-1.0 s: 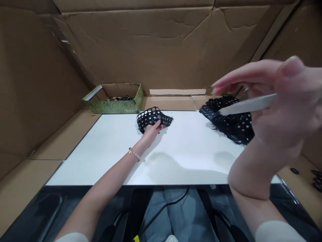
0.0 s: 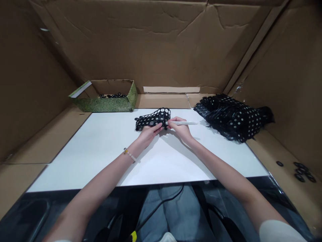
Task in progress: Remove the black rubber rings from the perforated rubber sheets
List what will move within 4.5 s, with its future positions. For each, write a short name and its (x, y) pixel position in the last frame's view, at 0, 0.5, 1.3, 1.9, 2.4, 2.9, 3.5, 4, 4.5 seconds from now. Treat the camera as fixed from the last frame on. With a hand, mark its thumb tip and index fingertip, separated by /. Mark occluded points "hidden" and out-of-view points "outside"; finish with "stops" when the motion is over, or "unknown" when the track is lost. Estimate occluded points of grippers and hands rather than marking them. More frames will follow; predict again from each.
black perforated rubber sheet: (153, 119) (154, 119) (155, 119) (159, 118) (161, 117) stops
white pen-like tool: (183, 123) (178, 126) (182, 124) (178, 126) (182, 123) (181, 124) (180, 127) stops

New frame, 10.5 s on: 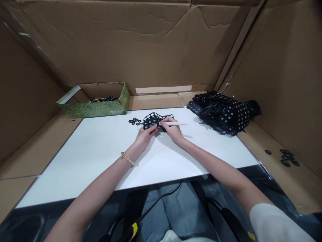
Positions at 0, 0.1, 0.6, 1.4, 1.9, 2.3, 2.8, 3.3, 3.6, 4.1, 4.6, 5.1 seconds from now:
white pen-like tool: (174, 124) (174, 124) (175, 122) (173, 124) (172, 126) (172, 127) (174, 124) (174, 123) (175, 122) (174, 123) (173, 124) (180, 121)

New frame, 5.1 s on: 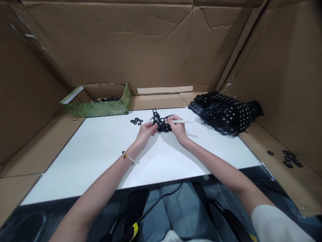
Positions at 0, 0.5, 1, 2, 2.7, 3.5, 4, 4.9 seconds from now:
black perforated rubber sheet: (161, 124) (161, 125) (162, 125) (161, 125) (160, 122) (166, 132) (168, 134) (149, 136)
white pen-like tool: (182, 121) (178, 123) (179, 122) (179, 123) hidden hidden (187, 115) (187, 115)
left hand: (160, 124)/(157, 126) (161, 125)/(158, 126) (161, 125)/(158, 126) (157, 123)/(155, 125) (146, 118)/(146, 118) (143, 121)/(141, 123) (147, 123)/(148, 123) (124, 134)/(122, 134)
right hand: (167, 120)/(168, 122) (164, 121)/(165, 124) (165, 121)/(166, 124) (166, 120)/(165, 120) (175, 117)/(173, 108) (172, 123)/(174, 121) unknown

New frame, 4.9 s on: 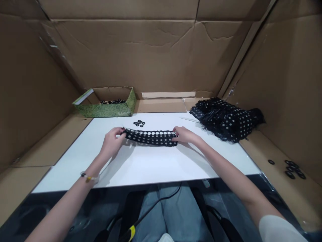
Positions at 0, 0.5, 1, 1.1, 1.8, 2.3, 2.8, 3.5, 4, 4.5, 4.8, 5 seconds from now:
left hand: (126, 134)/(125, 135) (162, 133)/(157, 138) (166, 133)/(160, 139) (165, 134)/(162, 140) (143, 123)/(144, 119) (166, 134)/(159, 140) (142, 120)/(146, 126) (165, 131)/(157, 138) (157, 130)/(153, 134) unknown
right hand: (173, 140)/(173, 134) (168, 131)/(167, 129) (164, 133)/(164, 129) (165, 133)/(165, 129) (170, 130)/(173, 123) (164, 134)/(165, 135) (169, 129)/(173, 129) (163, 134)/(164, 133) (165, 131)/(167, 131) (166, 131)/(170, 129) stops

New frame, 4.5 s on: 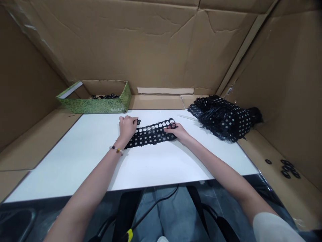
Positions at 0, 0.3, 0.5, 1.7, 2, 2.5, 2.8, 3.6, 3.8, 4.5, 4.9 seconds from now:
right hand: (164, 130)/(168, 128) (163, 131)/(168, 126) (162, 132)/(168, 127) (170, 127)/(172, 122) (167, 130)/(172, 122) (163, 132)/(166, 123) (165, 129)/(167, 121) (161, 133)/(161, 121) (161, 133)/(160, 122) (163, 131)/(165, 122) (162, 131)/(164, 122)

